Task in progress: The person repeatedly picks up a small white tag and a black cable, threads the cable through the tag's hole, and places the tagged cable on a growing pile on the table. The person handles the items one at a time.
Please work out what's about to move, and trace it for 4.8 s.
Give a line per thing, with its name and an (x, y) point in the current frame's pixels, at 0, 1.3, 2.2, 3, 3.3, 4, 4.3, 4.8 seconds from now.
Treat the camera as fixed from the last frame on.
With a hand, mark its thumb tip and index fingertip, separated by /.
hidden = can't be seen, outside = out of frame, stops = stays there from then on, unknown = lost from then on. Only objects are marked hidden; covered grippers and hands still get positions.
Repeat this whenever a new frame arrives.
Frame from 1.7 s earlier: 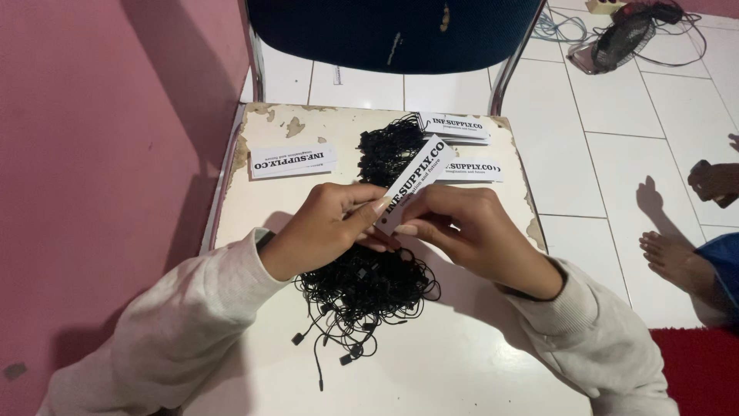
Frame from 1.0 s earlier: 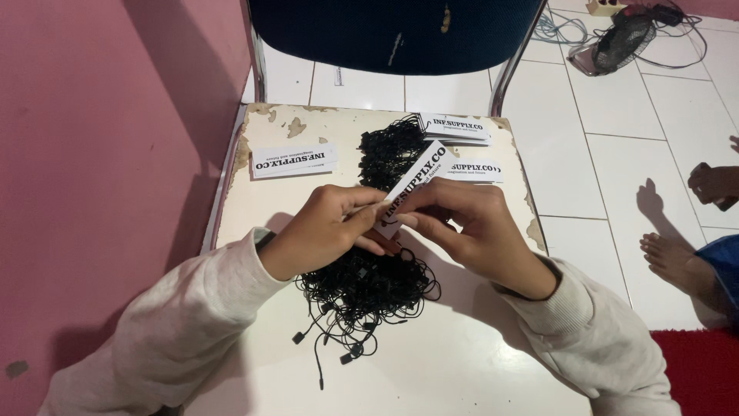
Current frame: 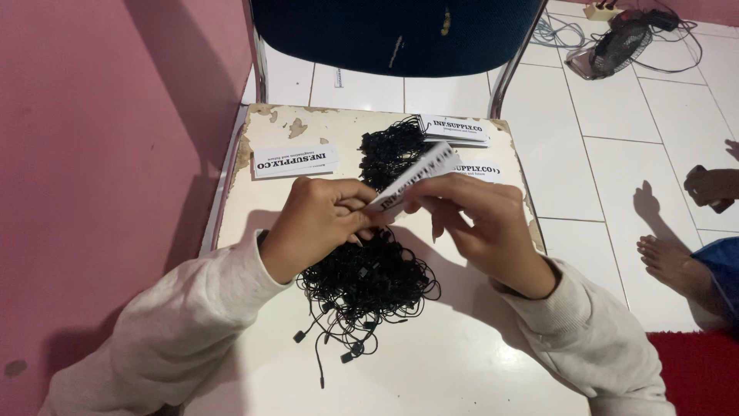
white printed tag: (415, 181) (405, 245) (473, 169) (466, 168) (462, 168) (465, 168) (465, 170) (456, 173)
white printed tag: (292, 161) (292, 161) (292, 161) (292, 161) (309, 161) (310, 158) (310, 157) (334, 165)
black cable loop: (375, 213) (376, 224) (416, 167) hidden hidden hidden hidden hidden
left hand: (385, 216)/(387, 205) (377, 225)/(381, 231) (377, 173)/(382, 163) (305, 137)/(320, 125) (310, 174)/(304, 149) (309, 170)/(301, 144) (312, 165)/(302, 141) (325, 165)/(323, 151)
right hand: (422, 200)/(404, 194) (379, 270)/(369, 243) (449, 188)/(453, 153) (445, 182)/(450, 141) (452, 163)/(465, 125) (454, 162)/(459, 133) (455, 164)/(459, 134) (417, 265)/(409, 263)

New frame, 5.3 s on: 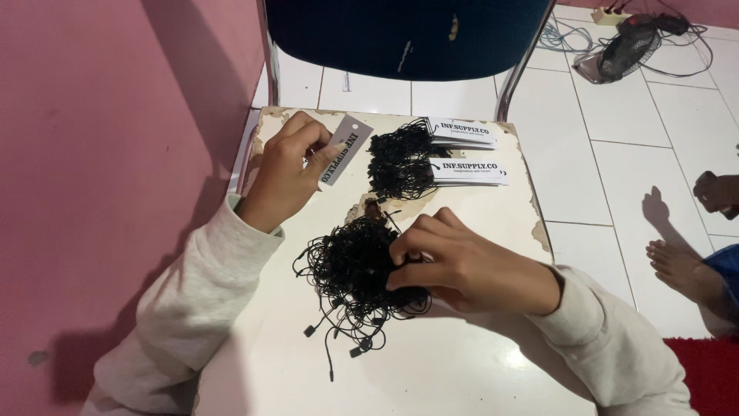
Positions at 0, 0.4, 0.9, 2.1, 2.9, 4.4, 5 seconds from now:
white printed tag: (339, 153) (335, 155) (365, 288) (378, 221) (375, 230) (395, 227) (417, 212)
black cable loop: hidden hidden (420, 241) (426, 192) (421, 198) (398, 222) (390, 198)
left hand: (337, 145)/(328, 149) (337, 146)/(329, 153) (372, 273)/(362, 276) (382, 219)/(386, 230) (381, 226)/(390, 235) (390, 211)/(405, 199) (389, 202)/(384, 206)
right hand: (409, 282)/(388, 288) (373, 278)/(374, 269) (434, 243)/(435, 242) (441, 196)/(441, 199) (437, 194)/(438, 196) (396, 232)/(389, 219) (420, 207)/(413, 201)

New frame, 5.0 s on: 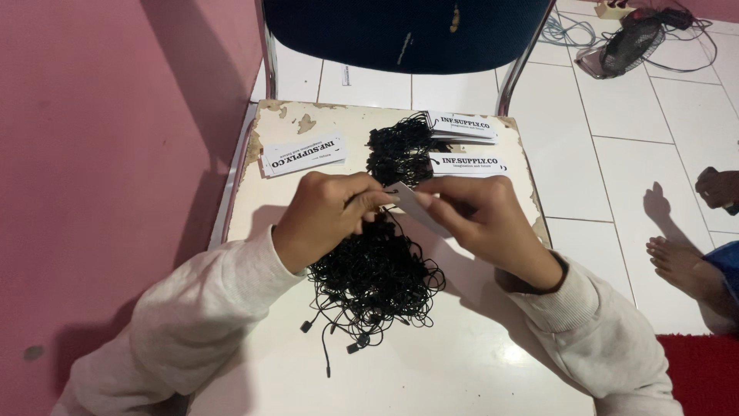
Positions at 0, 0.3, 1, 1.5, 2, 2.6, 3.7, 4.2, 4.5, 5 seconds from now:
white printed tag: (418, 209) (386, 201) (415, 225) (411, 227) (475, 159) (466, 163) (469, 166) stops
white printed tag: (303, 155) (303, 155) (303, 155) (303, 155) (303, 155) (303, 155) (327, 163) (347, 158) (356, 149) (375, 196)
black cable loop: (390, 194) (418, 189) (401, 208) (391, 199) (410, 150) hidden hidden hidden hidden hidden
left hand: (389, 198)/(383, 202) (376, 175)/(369, 197) (403, 223)/(387, 234) (388, 210)/(385, 225) (362, 139)/(361, 163) (357, 138)/(345, 133) (326, 170)/(317, 158) (343, 142)/(329, 149) (351, 146)/(332, 148) (365, 174)/(357, 190)
right hand: (420, 203)/(413, 197) (464, 180)/(484, 103) (417, 205)/(412, 201) (391, 256)/(381, 182) (452, 178)/(460, 138) (449, 184)/(443, 147) (445, 191)/(437, 162) (442, 194)/(442, 191) (423, 312)/(431, 294) (430, 269)/(420, 267)

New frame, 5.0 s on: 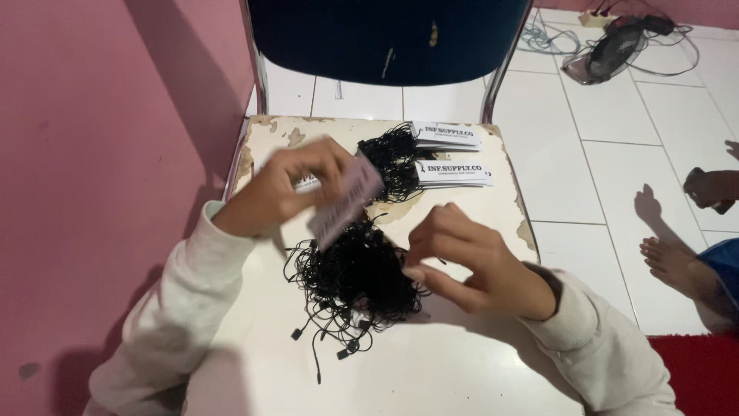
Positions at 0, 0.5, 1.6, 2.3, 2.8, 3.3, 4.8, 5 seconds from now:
white printed tag: (345, 202) (380, 252) (365, 227) (358, 226) (357, 223) (351, 224) (342, 246) (344, 244)
black cable loop: (405, 265) (417, 209) (417, 190) (412, 193) (398, 210) (406, 196) (391, 213) (392, 214)
left hand: (346, 183)/(340, 198) (383, 247)/(367, 256) (375, 222)/(371, 228) (375, 217)/(371, 225) (374, 217)/(369, 225) (375, 218)/(368, 229) (370, 231)/(348, 241) (368, 230)/(345, 239)
right hand: (410, 272)/(402, 271) (417, 179)/(421, 186) (434, 184)/(432, 196) (420, 201)/(422, 212) (403, 221)/(405, 227) (421, 199)/(424, 209) (397, 225)/(403, 235) (401, 219)/(404, 229)

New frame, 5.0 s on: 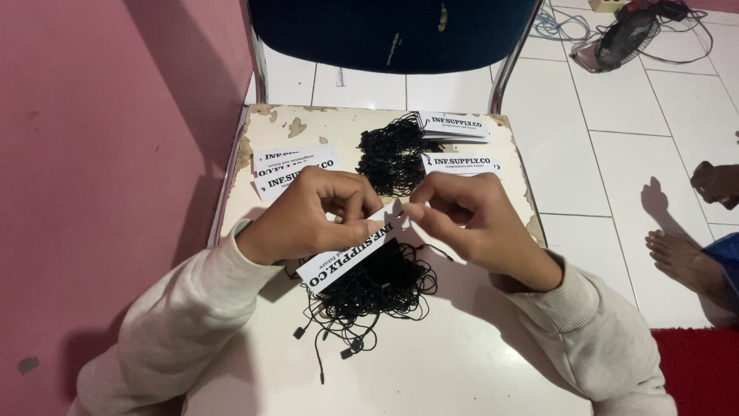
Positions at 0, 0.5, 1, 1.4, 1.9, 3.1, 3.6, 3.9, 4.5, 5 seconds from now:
white printed tag: (352, 246) (356, 224) (353, 203) (376, 231) hidden (454, 163) (459, 164) (460, 163) (453, 167) (453, 167)
white printed tag: (285, 180) (285, 180) (285, 180) (285, 180) (285, 180) (285, 180) (322, 166) (325, 160) (406, 225) (350, 170)
black cable loop: (398, 209) (411, 188) (401, 187) (386, 197) (394, 215) (402, 167) hidden hidden hidden hidden
left hand: (374, 226)/(349, 235) (374, 201)/(383, 182) (392, 206)/(395, 173) (410, 219)/(415, 197) (426, 200)/(417, 178) (368, 175)/(371, 146) (326, 181)/(318, 162) (321, 154)/(317, 151) (398, 201)/(391, 177) (336, 145)/(339, 155)
right hand: (408, 215)/(411, 225) (466, 189)/(462, 88) (423, 200)/(439, 134) (402, 200)/(396, 180) (369, 226)/(374, 211) (446, 179)/(448, 142) (453, 178)/(458, 142) (460, 172)/(466, 143) (439, 214)/(432, 177) (381, 235)/(378, 229)

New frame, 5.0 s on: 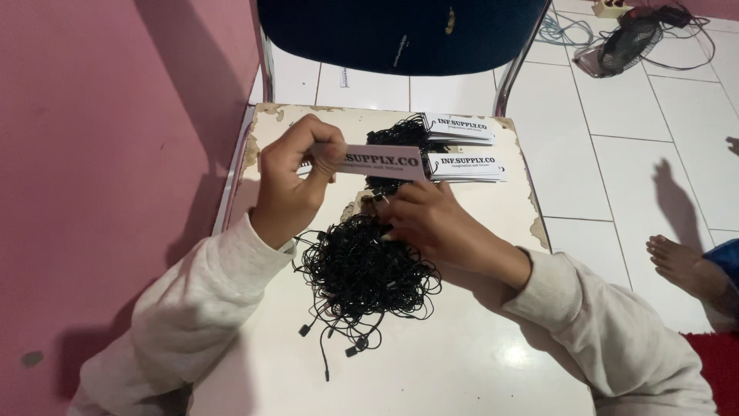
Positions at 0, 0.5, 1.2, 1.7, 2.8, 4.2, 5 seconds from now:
white printed tag: (368, 161) (391, 216) (413, 324) (406, 201) (425, 145) (432, 139) (437, 158)
black cable loop: hidden hidden (440, 238) (446, 173) (416, 189) (413, 188) (427, 185)
left hand: (343, 142)/(345, 152) (377, 184)/(371, 190) (397, 285)/(386, 281) (384, 186)/(378, 188) (411, 167)/(424, 164) (412, 176)/(413, 164) (405, 162)/(411, 146)
right hand: (385, 232)/(382, 227) (402, 246)/(403, 237) (449, 172)/(449, 157) (459, 163)/(444, 170) (429, 183)/(421, 195) (422, 188)/(426, 200) (446, 180)/(441, 155)

